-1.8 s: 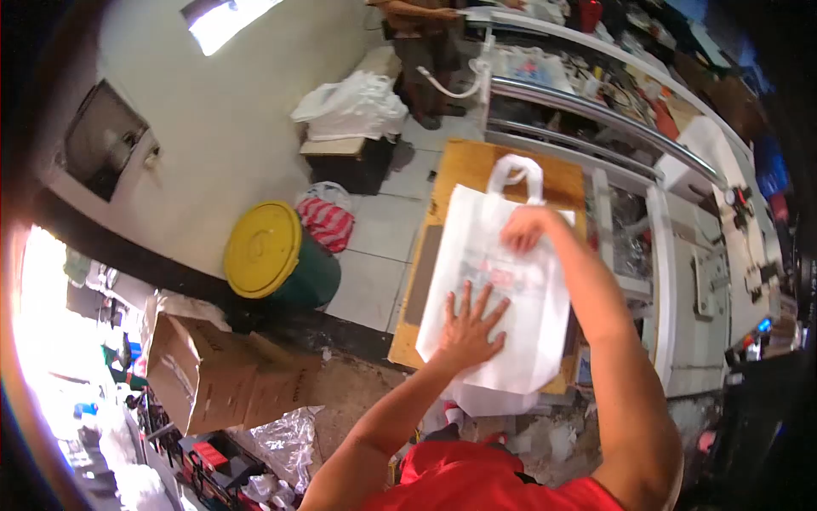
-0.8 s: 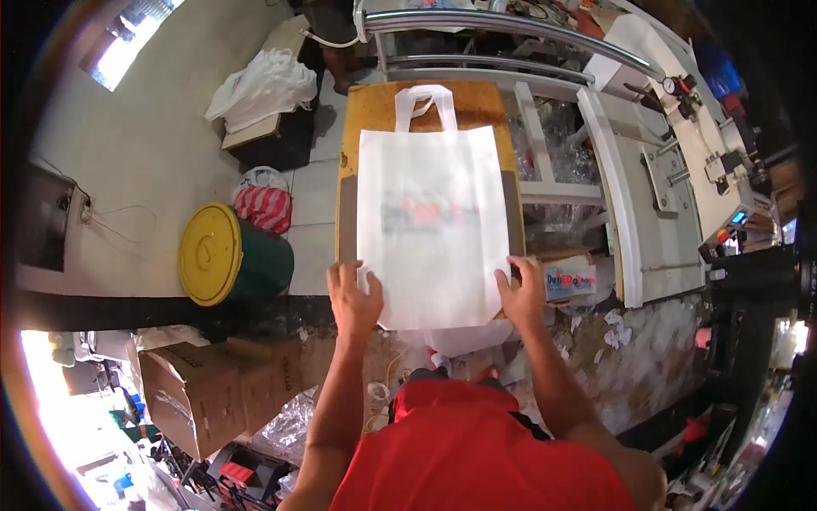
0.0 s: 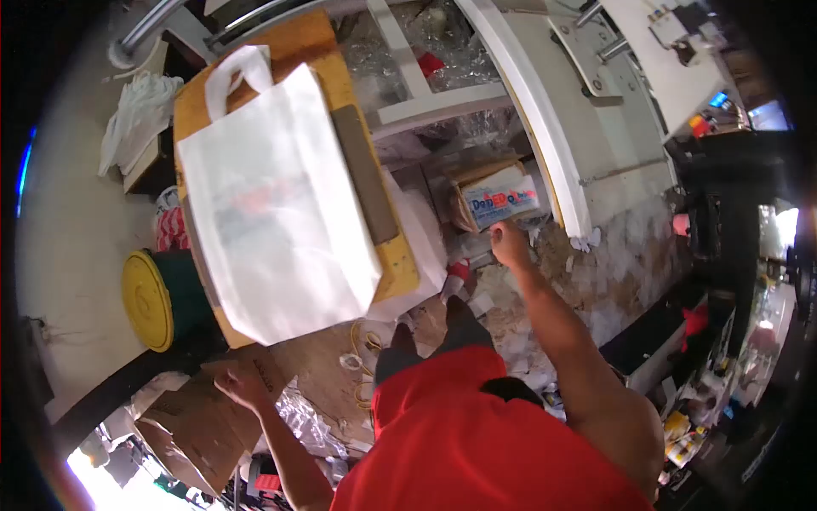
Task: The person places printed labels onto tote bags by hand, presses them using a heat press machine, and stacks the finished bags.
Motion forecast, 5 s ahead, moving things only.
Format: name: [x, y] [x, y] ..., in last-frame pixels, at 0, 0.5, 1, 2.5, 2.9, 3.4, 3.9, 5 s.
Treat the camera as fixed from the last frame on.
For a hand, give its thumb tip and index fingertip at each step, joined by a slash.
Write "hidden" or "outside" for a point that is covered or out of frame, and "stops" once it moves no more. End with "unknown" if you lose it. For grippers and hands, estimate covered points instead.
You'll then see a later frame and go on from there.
printed DepED transfer label: [500, 202] [500, 197] [499, 193] [263, 274] [176, 276] [160, 305] [140, 337] hidden
sliding heat press head: [606, 70] [606, 70] [606, 70] [606, 70] [606, 70] [606, 70] [606, 70] [586, 42]
left hand: [231, 365]/[229, 364] [393, 398]/[384, 396] [399, 370]/[390, 365] [249, 263]/[245, 253] [198, 243]/[191, 236] [220, 274]/[205, 255] [219, 274]/[203, 255] [218, 290]/[197, 270]
right hand: [493, 230]/[493, 222] [486, 197]/[479, 179] [486, 187]/[482, 181] [387, 218]/[393, 183] [305, 224]/[299, 210] [308, 227]/[306, 210] [307, 226]/[304, 208] [633, 183]/[652, 180]

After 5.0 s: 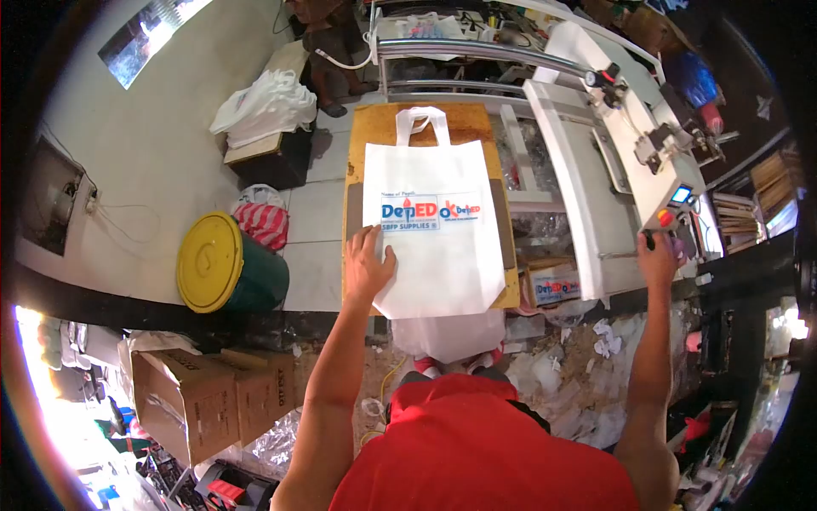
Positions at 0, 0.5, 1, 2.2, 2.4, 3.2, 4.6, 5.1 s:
sliding heat press head: [625, 166] [511, 156] [457, 171] [430, 177] stops
white tote bag: [447, 337] [447, 337] [447, 337] [447, 337] [447, 337] [447, 337] [527, 378] [636, 421]
left hand: [387, 244]/[378, 223] [381, 236]/[373, 217] [305, 281]/[301, 272] [613, 332]/[605, 323] [586, 363]/[575, 354] [529, 470]/[525, 471] [530, 472]/[517, 470] [584, 435]/[574, 420]
right hand: [641, 233]/[652, 233] [511, 231]/[525, 234] [474, 251]/[479, 236] [616, 261]/[623, 246] [617, 259]/[621, 247] [527, 318]/[532, 313] [554, 339]/[541, 328] [661, 374]/[660, 346]

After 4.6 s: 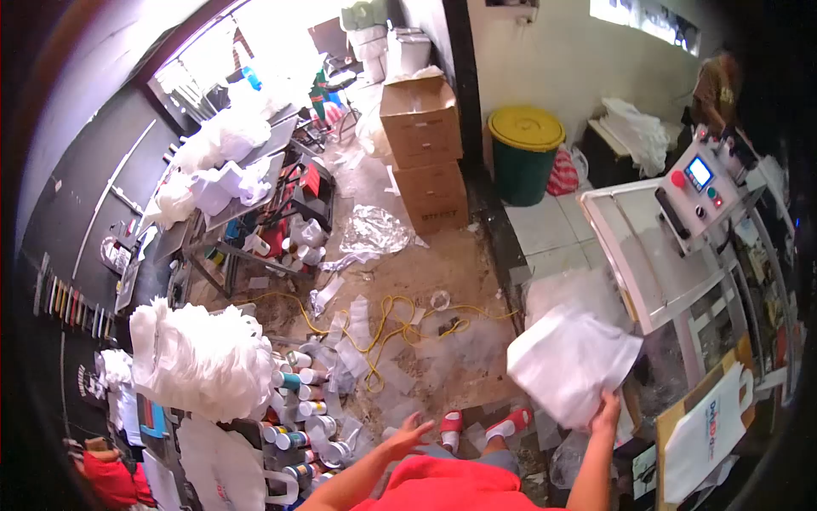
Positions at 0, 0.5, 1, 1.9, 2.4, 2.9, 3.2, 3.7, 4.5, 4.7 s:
white tote bag: [572, 364] [571, 480] hidden [713, 444] [719, 443] [715, 437] [727, 434] stops
left hand: [430, 425]/[422, 418] [558, 411]/[580, 383] unknown
right hand: [604, 388]/[608, 374] [611, 507]/[645, 483] unknown

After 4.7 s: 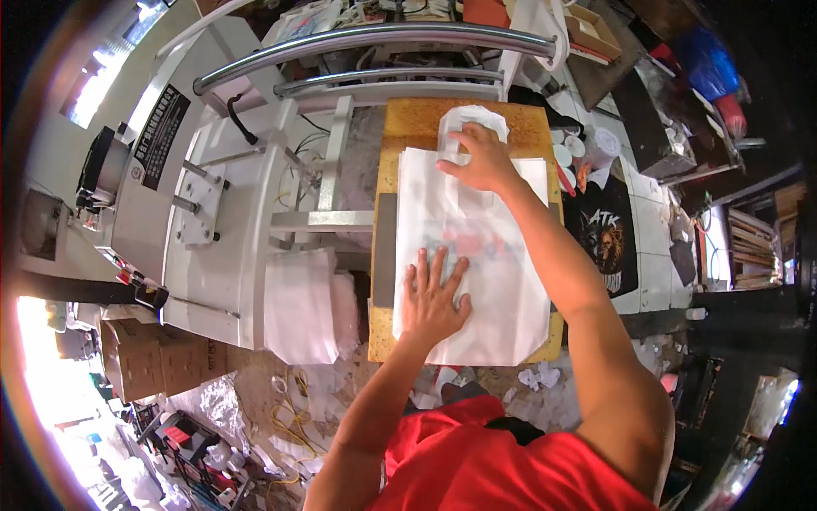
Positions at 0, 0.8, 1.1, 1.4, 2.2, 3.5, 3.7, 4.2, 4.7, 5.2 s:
left hand: [463, 294]/[462, 256] [463, 293]/[462, 255] [464, 292]/[463, 254] [463, 292]/[464, 254] [463, 292]/[463, 255] [465, 293]/[467, 255] [464, 293]/[464, 257] [443, 295]/[435, 266] [406, 321]/[393, 307] [407, 322]/[395, 307]
right hand: [450, 150]/[467, 129] [460, 122]/[469, 106] [448, 131]/[456, 120] [459, 123]/[459, 108] [480, 102]/[482, 91] [450, 126]/[459, 104] [497, 141]/[508, 114] [530, 301]/[547, 274] [533, 321]/[551, 309] [532, 322]/[551, 309]

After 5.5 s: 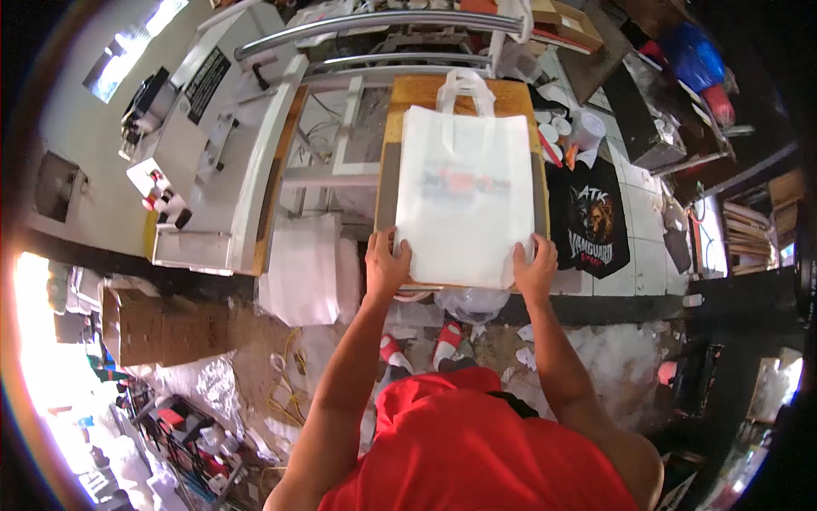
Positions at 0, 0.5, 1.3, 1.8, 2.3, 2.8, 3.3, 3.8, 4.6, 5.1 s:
printed DepED transfer label: hidden hidden [386, 270] [386, 270] [395, 265] [403, 293] [470, 192] [468, 187] stops
left hand: [403, 241]/[394, 227] [401, 241]/[391, 223] [336, 395]/[332, 394] [328, 433]/[325, 434] [323, 404]/[320, 403] [371, 308]/[357, 276] [429, 209]/[424, 189] stops
right hand: [518, 244]/[534, 233] [518, 243]/[525, 229] [455, 285]/[464, 284] [441, 274]/[449, 270] [443, 273]/[449, 266] [466, 273]/[468, 270] [523, 189]/[533, 184] [508, 216]/[513, 198] [508, 215]/[514, 195] unknown

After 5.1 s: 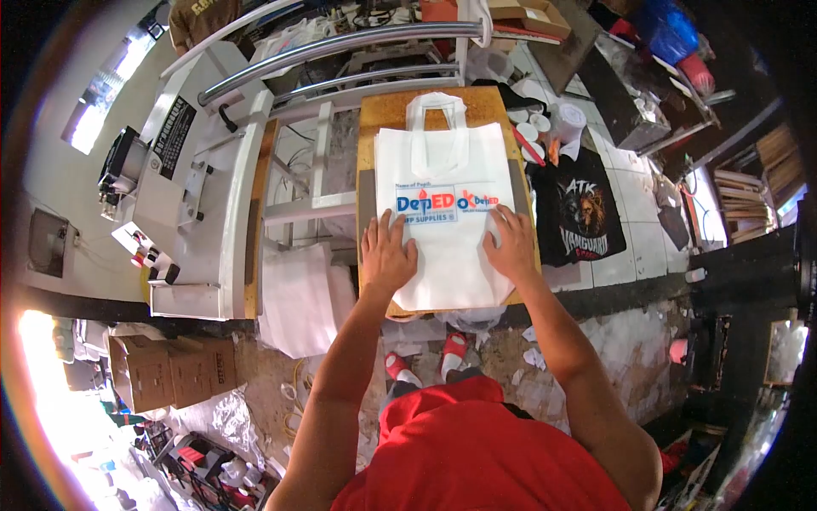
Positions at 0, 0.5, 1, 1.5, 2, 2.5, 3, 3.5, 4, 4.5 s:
white tote bag stack: hidden hidden hidden hidden [210, 246] [210, 246] [210, 246] [210, 246] [214, 247] [253, 460]
printed DepED transfer label: hidden hidden hidden hidden [208, 239] [208, 239] [208, 239] [208, 239] [210, 238] [245, 456]
sliding heat press head: [183, 192] [183, 192] [187, 209] [244, 181] [358, 175] [417, 168] [450, 157] [474, 142] stops
left hand: [410, 239]/[400, 212] [331, 249]/[314, 228] [180, 272]/[168, 271] [242, 265]/[235, 266] [398, 256]/[390, 259] [480, 268]/[472, 255] [482, 287]/[479, 266] [182, 308]/[172, 303] [183, 289]/[185, 289] [244, 485]/[232, 475]

